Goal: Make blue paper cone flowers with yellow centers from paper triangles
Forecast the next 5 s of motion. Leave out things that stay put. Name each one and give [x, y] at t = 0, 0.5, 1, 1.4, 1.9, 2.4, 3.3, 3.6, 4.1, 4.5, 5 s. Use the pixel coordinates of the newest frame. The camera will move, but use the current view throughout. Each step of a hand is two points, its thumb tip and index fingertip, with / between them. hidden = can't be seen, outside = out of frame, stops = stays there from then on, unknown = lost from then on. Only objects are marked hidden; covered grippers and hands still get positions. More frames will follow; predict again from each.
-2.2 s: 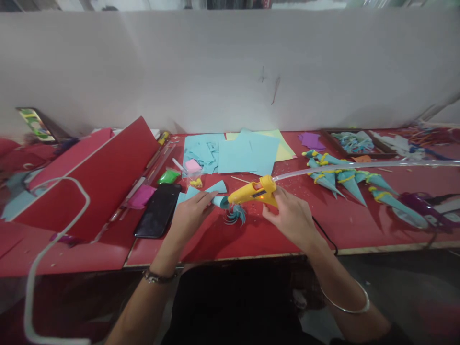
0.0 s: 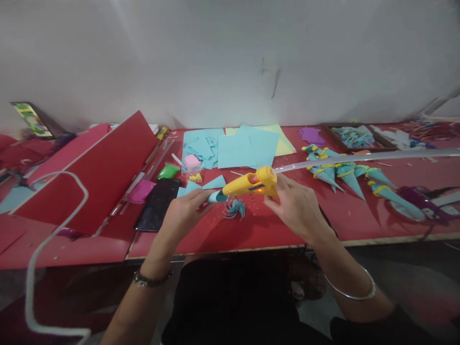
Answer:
yellow hot glue gun: [256, 182] [257, 184] [258, 183] [260, 179] [260, 182] [259, 183] [312, 176] [316, 179] [314, 182] stops
blue paper cone: [214, 197] [213, 196] [214, 196] [215, 197] [213, 196] [213, 198] [210, 196] [208, 196] [209, 189] [211, 193] [212, 195]
left hand: [212, 203]/[216, 194] [208, 200]/[214, 188] [211, 200]/[217, 189] [211, 202]/[216, 189] [208, 201]/[212, 190] [212, 202]/[218, 191] [209, 203]/[210, 193] [208, 203]/[208, 193] [214, 195]/[207, 197] [214, 198]/[209, 198] [219, 202]/[214, 185]
right hand: [269, 192]/[264, 179] [270, 196]/[265, 181] [270, 196]/[265, 185] [271, 193]/[266, 179] [272, 196]/[269, 184] [270, 198]/[267, 189] [303, 190]/[312, 182] [316, 192]/[320, 187] [312, 201]/[328, 192] [252, 205]/[247, 206] [237, 204]/[233, 205]

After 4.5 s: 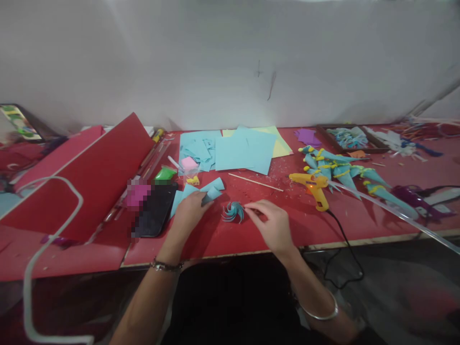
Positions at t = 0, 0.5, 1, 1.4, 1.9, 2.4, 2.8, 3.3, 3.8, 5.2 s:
left hand: [213, 201]/[208, 201] [218, 206]/[213, 188] [247, 224]/[237, 191] [243, 218]/[238, 193] [230, 225]/[229, 203] [228, 220]/[233, 210] [228, 220]/[229, 209] [230, 221]/[233, 210] [232, 224]/[238, 214] [233, 224]/[237, 209]
right hand: [252, 208]/[247, 209] [237, 207]/[232, 208] [239, 208]/[234, 210] [244, 211]/[240, 203] [246, 226]/[233, 206] [241, 224]/[233, 206] [248, 218]/[231, 204] [241, 227]/[232, 212] [238, 223]/[237, 216] [238, 223]/[233, 212]

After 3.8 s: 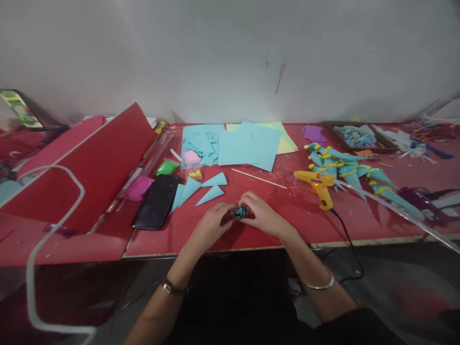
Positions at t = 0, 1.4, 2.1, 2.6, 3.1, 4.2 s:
blue paper cone: [211, 195] [211, 195] [211, 195] [211, 195] [218, 195] [236, 203]
blue swirled paper petal bud: [239, 212] [242, 212] [243, 213] [252, 208] [261, 200] [257, 199]
left hand: [234, 220]/[239, 209] [234, 219]/[239, 205] [233, 220]/[240, 203] [215, 201]/[214, 181] [216, 199]/[216, 197] [236, 209]/[233, 210]
right hand: [239, 219]/[239, 212] [240, 218]/[234, 208] [243, 218]/[236, 211] [249, 213]/[245, 210] [259, 199]/[258, 194] [257, 198]/[256, 193]

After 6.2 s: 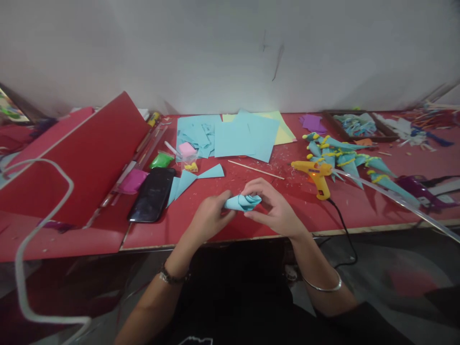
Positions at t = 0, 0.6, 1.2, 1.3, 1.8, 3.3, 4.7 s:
blue paper cone: [233, 203] [235, 207] [235, 206] [236, 207] [235, 209] [238, 211] [235, 215]
left hand: [233, 210]/[231, 209] [235, 210]/[232, 213] [233, 209]/[230, 211] [234, 209]/[231, 210] [239, 215]/[237, 215] [245, 217]/[242, 221] [231, 206]/[236, 227]
right hand: [245, 214]/[242, 197] [246, 215]/[241, 204] [245, 212]/[240, 202] [245, 213]/[240, 203] [250, 222]/[243, 205] [236, 212]/[231, 197] [245, 209]/[244, 198]

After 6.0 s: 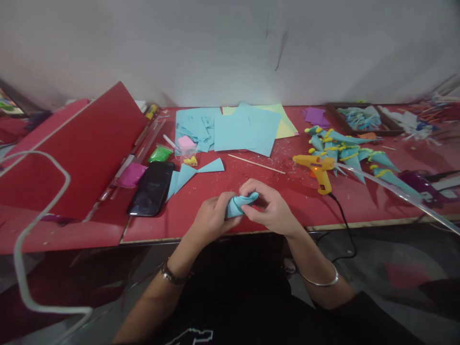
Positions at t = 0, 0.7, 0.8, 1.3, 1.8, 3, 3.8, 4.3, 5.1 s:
blue swirled paper petal bud: [247, 199] [246, 201] [246, 203] [245, 204] [246, 205] [245, 204] [243, 206] [230, 206] [228, 192]
left hand: [239, 212]/[236, 199] [240, 208]/[235, 203] [239, 208]/[234, 204] [239, 208]/[234, 206] [240, 208]/[234, 207] [238, 210]/[234, 206] [236, 213]/[234, 204] [230, 204]/[233, 203] [240, 215]/[242, 209]
right hand: [244, 207]/[245, 202] [240, 211]/[243, 207] [240, 211]/[243, 208] [239, 211]/[243, 209] [242, 212]/[244, 211] [239, 211]/[241, 210] [239, 217]/[238, 210] [227, 221]/[226, 197] [228, 203]/[223, 197]

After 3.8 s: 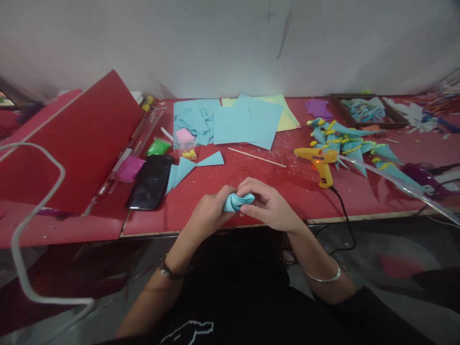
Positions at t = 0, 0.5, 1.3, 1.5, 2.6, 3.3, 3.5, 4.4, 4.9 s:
blue paper cone: [229, 204] [225, 202] [234, 203] [230, 203] [231, 180] [236, 179] [234, 177] stops
blue swirled paper petal bud: [243, 199] [230, 199] [227, 185] [228, 180] [234, 164] [242, 165] [240, 163] [232, 159] [234, 160]
left hand: [236, 206]/[234, 197] [230, 198]/[233, 196] [240, 208]/[242, 202] [237, 203]/[239, 204] [236, 194]/[236, 206] [234, 197]/[230, 213] [231, 194]/[227, 212] [232, 194]/[229, 212] [234, 194]/[231, 212]
right hand: [239, 210]/[238, 203] [226, 214]/[225, 190] [227, 196]/[222, 190] [230, 187]/[225, 191] [226, 186]/[223, 188] [226, 183]/[226, 189] [226, 184]/[224, 185] [224, 188]/[219, 187] [226, 188]/[220, 188]

